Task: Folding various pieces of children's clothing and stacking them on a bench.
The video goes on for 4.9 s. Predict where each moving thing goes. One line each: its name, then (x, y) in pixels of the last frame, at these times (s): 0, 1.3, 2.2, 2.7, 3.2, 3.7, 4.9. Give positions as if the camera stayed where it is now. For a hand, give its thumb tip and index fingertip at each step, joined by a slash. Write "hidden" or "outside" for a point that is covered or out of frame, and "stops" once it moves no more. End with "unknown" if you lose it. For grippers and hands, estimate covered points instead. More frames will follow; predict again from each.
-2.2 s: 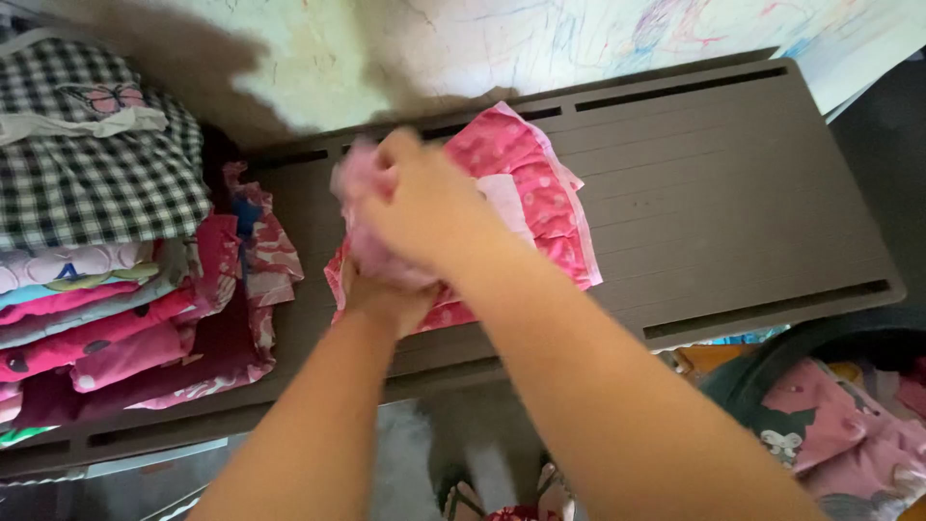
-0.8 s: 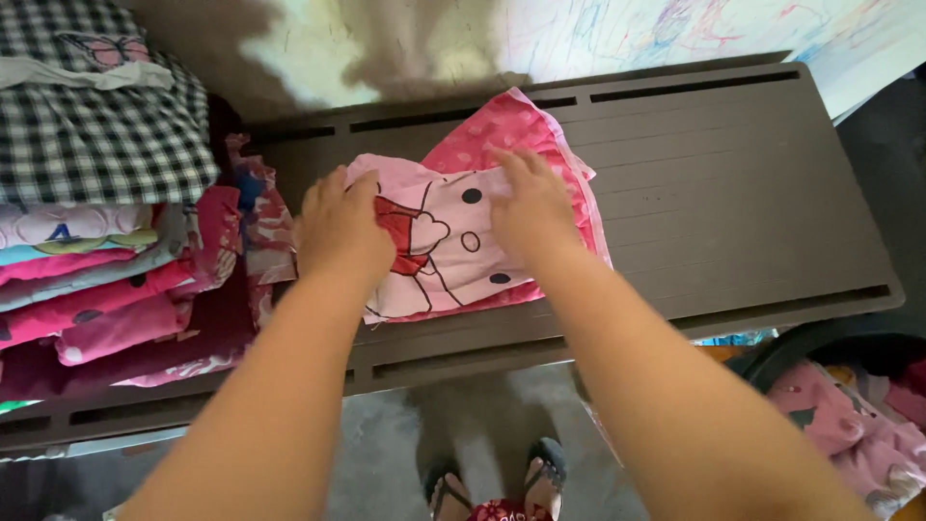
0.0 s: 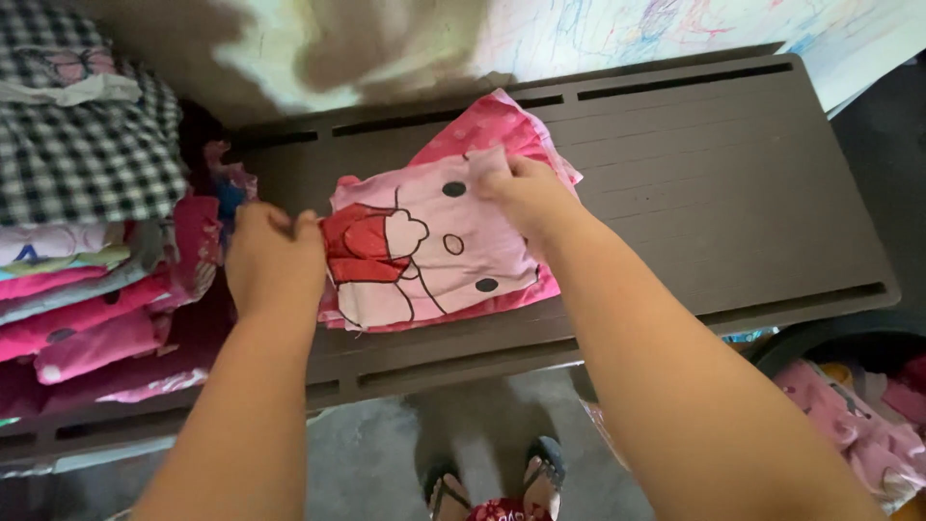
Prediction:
pink Hello Kitty dress with polka-dot skirt: (441, 232) (492, 244) (479, 244) (492, 226) (491, 232) (489, 230) (441, 197)
left hand: (329, 221)/(288, 216) (386, 236)/(397, 224) (472, 306)/(449, 261) (470, 260)/(454, 235) (415, 233)/(418, 232) (473, 260)/(449, 237) (438, 194)/(421, 181)
right hand: (476, 173)/(482, 176) (613, 196)/(670, 198) (527, 251)/(527, 230) (527, 247)/(531, 185) (541, 259)/(532, 195) (536, 259)/(531, 194) (439, 305)/(413, 250)

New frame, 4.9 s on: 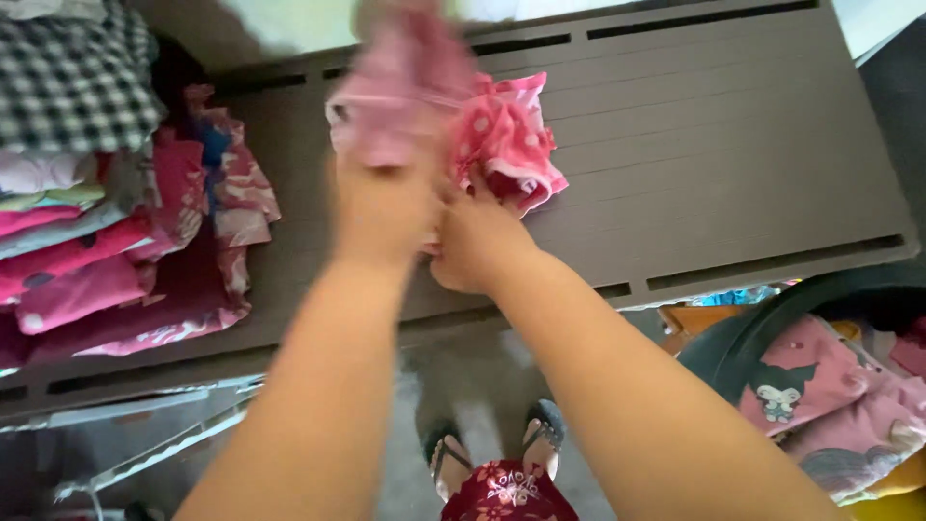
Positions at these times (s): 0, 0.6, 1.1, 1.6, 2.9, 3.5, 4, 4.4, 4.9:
pink Hello Kitty dress with polka-dot skirt: (441, 137) (465, 145) (450, 134) (468, 180) (337, 209) outside outside outside outside
left hand: (437, 129)/(419, 118) (545, 201)/(521, 118) (555, 208)/(515, 101) (547, 266)/(519, 152) (225, 182)/(326, 212) outside outside outside outside
right hand: (439, 256)/(412, 199) (470, 151)/(489, 99) (456, 139)/(483, 91) (466, 177)/(491, 132) (398, 190)/(382, 195) outside outside outside outside

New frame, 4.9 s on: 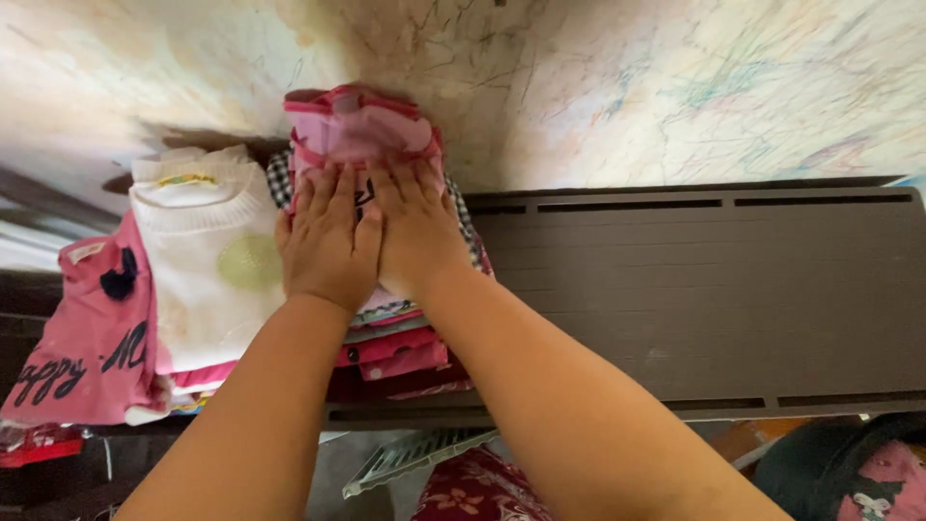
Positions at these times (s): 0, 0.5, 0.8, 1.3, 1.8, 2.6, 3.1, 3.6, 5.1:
pink Hello Kitty dress with polka-dot skirt: (365, 181) (364, 178) (363, 181) (357, 163) (388, 197) stops
white Hello Kitty shirt with red stripes: outside outside outside outside outside outside (854, 398) (697, 321) (626, 299)
left hand: (375, 213)/(346, 166) (376, 214)/(348, 163) (369, 206)/(351, 162) (448, 193)/(421, 138) outside outside outside (725, 323)/(710, 327) (571, 332)/(564, 284)
right hand: (368, 219)/(377, 162) (371, 217)/(379, 158) (364, 226)/(377, 163) (449, 254)/(457, 171) outside outside outside (819, 356)/(784, 356) (770, 351)/(763, 299)

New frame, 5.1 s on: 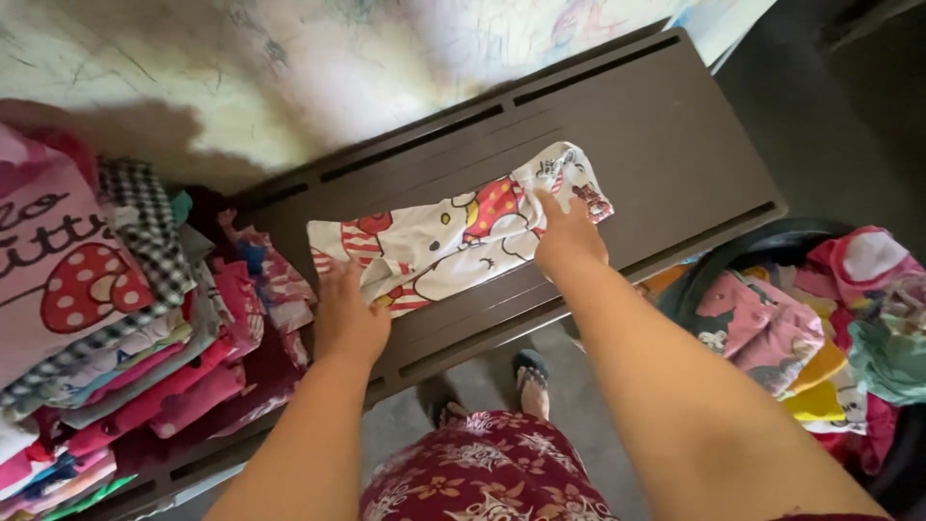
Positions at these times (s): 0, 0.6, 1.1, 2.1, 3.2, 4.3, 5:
white Hello Kitty shirt with red stripes: (456, 239) (469, 218) (481, 207) (376, 245) (362, 242) (365, 255) (422, 267)
left hand: (376, 302)/(353, 258) (391, 269)/(368, 242) (452, 261)/(412, 227) (308, 261)/(344, 245) (415, 305)/(350, 270) (405, 306)/(362, 273) (384, 291)/(373, 296)
right hand: (558, 248)/(543, 199) (518, 226)/(529, 185) (521, 216)/(526, 157) (358, 286)/(348, 206) (385, 291)/(416, 213) (432, 241)/(442, 204) (471, 225)/(465, 199)

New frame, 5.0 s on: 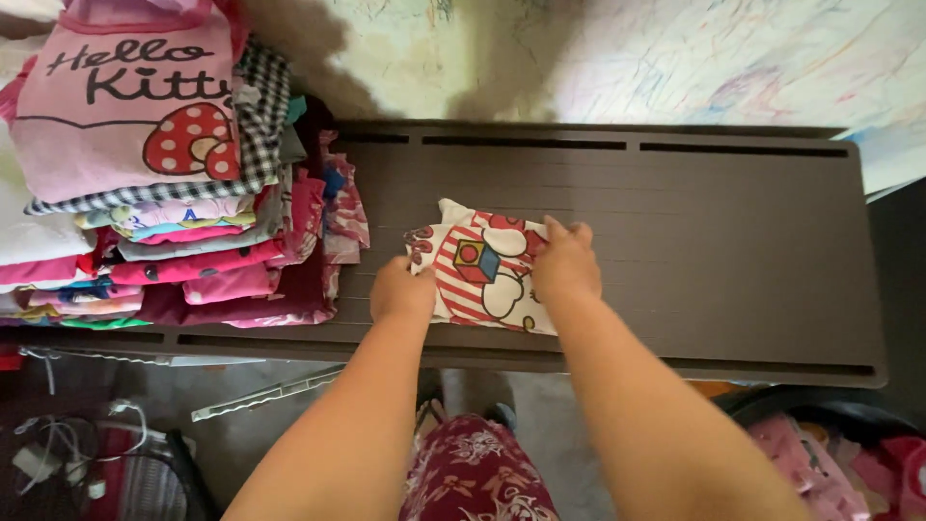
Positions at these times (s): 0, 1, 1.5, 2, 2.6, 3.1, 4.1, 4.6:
white Hello Kitty shirt with red stripes: (485, 268) (512, 260) (511, 252) (462, 263) outside outside outside outside
left hand: (432, 271)/(419, 270) (490, 270)/(499, 231) (507, 265)/(487, 218) (454, 261)/(445, 245) outside outside (43, 225)/outside (63, 221)/outside
right hand: (544, 248)/(549, 220) (521, 268)/(570, 231) (519, 271)/(566, 229) (495, 267)/(499, 238) outside outside outside outside

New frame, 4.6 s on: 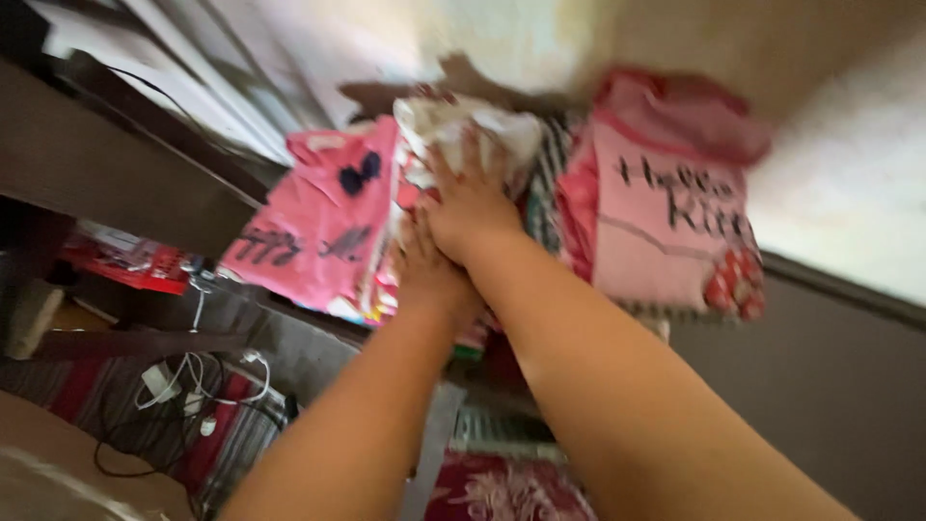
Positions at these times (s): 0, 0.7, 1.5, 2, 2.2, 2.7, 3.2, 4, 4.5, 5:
white Hello Kitty shirt with red stripes: (456, 174) (426, 183) stops
left hand: (489, 267)/(446, 202) (603, 272)/(623, 244) outside outside outside outside outside outside outside outside
right hand: (421, 203)/(432, 145) (645, 279)/(689, 207) outside outside outside outside outside outside outside outside

